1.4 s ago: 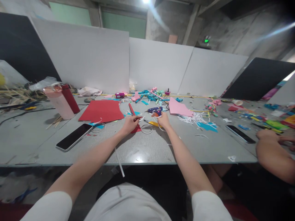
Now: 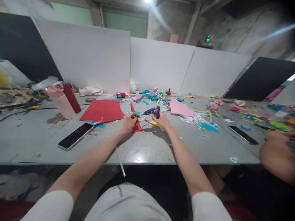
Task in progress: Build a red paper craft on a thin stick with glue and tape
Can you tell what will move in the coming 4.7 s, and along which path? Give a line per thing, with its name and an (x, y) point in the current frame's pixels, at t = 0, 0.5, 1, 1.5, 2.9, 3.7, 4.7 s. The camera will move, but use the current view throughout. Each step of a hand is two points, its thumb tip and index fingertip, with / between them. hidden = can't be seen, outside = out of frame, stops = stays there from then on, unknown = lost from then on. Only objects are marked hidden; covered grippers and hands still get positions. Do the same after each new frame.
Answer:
blue hot glue gun: (153, 112) (151, 113) (151, 113) (151, 113) (156, 112) (152, 119) (160, 118)
right hand: (152, 118)/(154, 116) (152, 118)/(153, 116) (153, 118)/(153, 117) (153, 118)/(153, 117) (157, 116)/(159, 115) (147, 119)/(146, 116) (142, 120)/(139, 119)

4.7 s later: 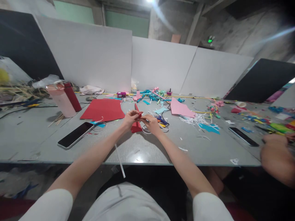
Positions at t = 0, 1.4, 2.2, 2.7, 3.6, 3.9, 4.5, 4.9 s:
left hand: (141, 114)/(138, 114) (140, 117)/(141, 117) (141, 117)/(140, 114) (142, 117)/(140, 114) (144, 117)/(142, 119) stops

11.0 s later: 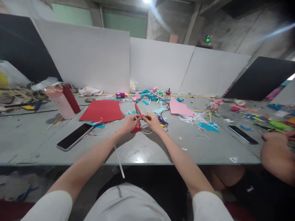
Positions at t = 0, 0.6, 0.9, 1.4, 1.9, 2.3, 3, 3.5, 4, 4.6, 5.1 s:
small red paper rectangle: hidden (135, 127) (135, 127) (135, 127) (135, 127) (135, 127) (135, 124) (134, 122) (134, 117) (136, 115) (134, 119)
left hand: (141, 118)/(141, 120) (137, 115)/(136, 118) (134, 119)/(132, 122) (138, 126)/(132, 123) (138, 126)/(132, 126) (138, 126)/(132, 125) (136, 125)/(133, 119) (135, 118)/(134, 118) (132, 113)/(133, 117) stops
right hand: (142, 118)/(143, 119) (146, 115)/(146, 118) (143, 118)/(144, 120) (141, 123)/(141, 125) (142, 123)/(142, 125) (142, 123)/(142, 125) (142, 123)/(142, 124) (142, 123)/(142, 124) (142, 123)/(141, 122) (144, 118)/(142, 118) (137, 127)/(136, 119)

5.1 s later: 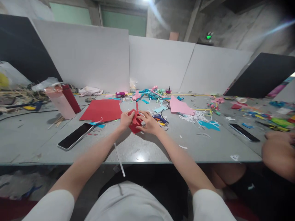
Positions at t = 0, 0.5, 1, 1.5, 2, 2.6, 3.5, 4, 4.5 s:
small red paper rectangle: (135, 118) (137, 113) (141, 113) (140, 114) (140, 114) (140, 114) (140, 114) (140, 115) (141, 113)
left hand: (135, 112)/(134, 118) (139, 111)/(139, 112) (139, 111)/(142, 115) (139, 111)/(143, 117) (139, 111)/(143, 117) (140, 111)/(142, 117) (140, 112)/(141, 118) (138, 111)/(142, 117) (132, 114)/(130, 110)
right hand: (138, 126)/(137, 118) (143, 116)/(142, 116) (141, 118)/(141, 117) (141, 118)/(140, 119) (140, 118)/(140, 120) (141, 118)/(140, 121) (141, 118)/(140, 121) (142, 118)/(141, 119) (148, 111)/(147, 113)

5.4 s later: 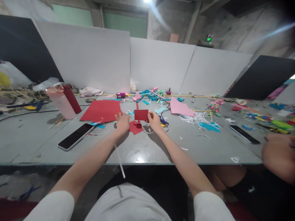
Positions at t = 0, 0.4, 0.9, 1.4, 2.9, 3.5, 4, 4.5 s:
thin white tape roll: (148, 129) (148, 129) (148, 129) (147, 128) (147, 116) (148, 109) (144, 115) (144, 118)
left hand: (130, 121)/(131, 118) (136, 114)/(138, 117) (133, 111)/(134, 113) (132, 111)/(133, 114) (137, 117)/(141, 116) (140, 120)/(145, 119) (136, 112)/(139, 114) (137, 113)/(139, 115)
right hand: (147, 113)/(148, 116) (147, 114)/(147, 116) (145, 118)/(148, 123) (146, 133)/(147, 133) (153, 111)/(149, 113) (154, 109)/(152, 110) (150, 112)/(148, 113) (149, 113)/(147, 116)

